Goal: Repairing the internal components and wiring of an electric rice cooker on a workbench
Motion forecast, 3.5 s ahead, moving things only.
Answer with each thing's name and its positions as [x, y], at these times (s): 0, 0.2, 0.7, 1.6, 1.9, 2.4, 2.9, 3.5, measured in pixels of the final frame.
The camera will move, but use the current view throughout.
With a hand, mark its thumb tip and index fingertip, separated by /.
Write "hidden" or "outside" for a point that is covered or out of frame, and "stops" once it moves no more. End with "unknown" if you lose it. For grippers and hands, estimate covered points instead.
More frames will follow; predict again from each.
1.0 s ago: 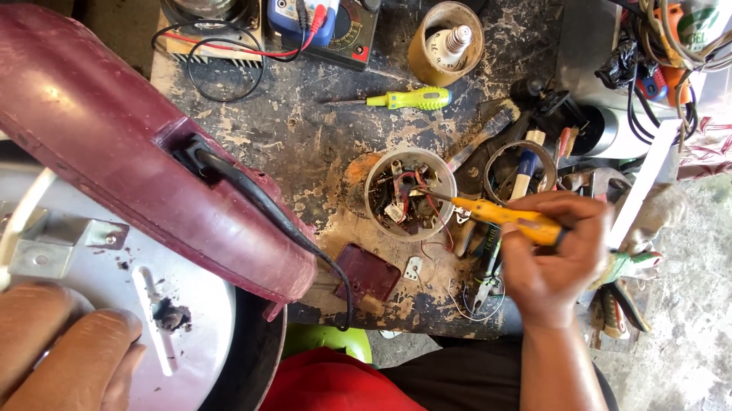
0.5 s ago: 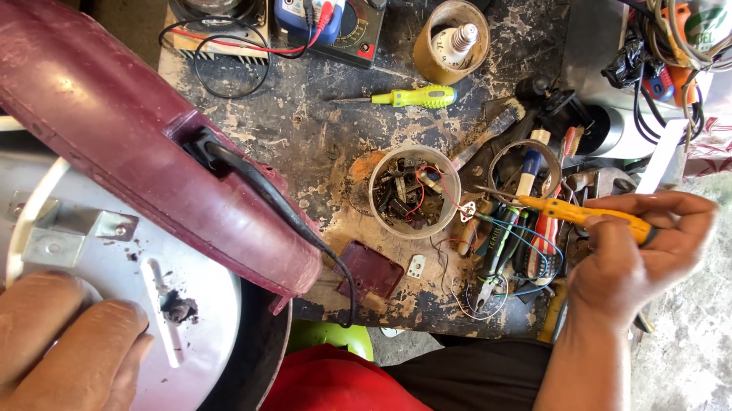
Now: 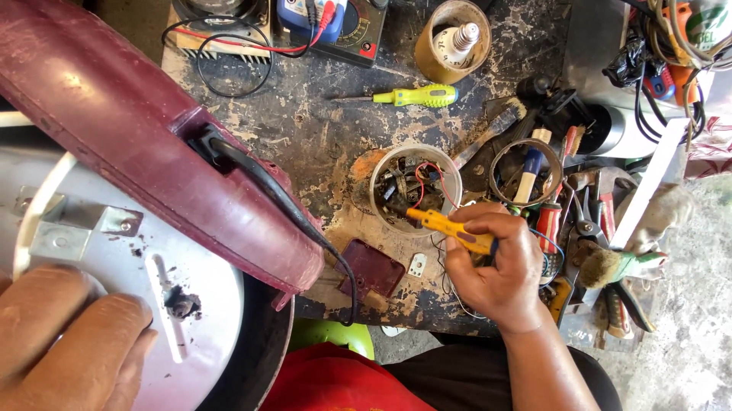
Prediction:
yellow-orange screwdriver: [448, 227] [472, 217] [544, 216] [504, 212] [489, 214] [528, 227] [527, 232] [527, 234]
right hand: [455, 239]/[478, 227] [481, 226]/[514, 221] [568, 231]/[617, 209] [517, 225]/[553, 202] [502, 221]/[528, 200] [537, 233]/[574, 208] stops

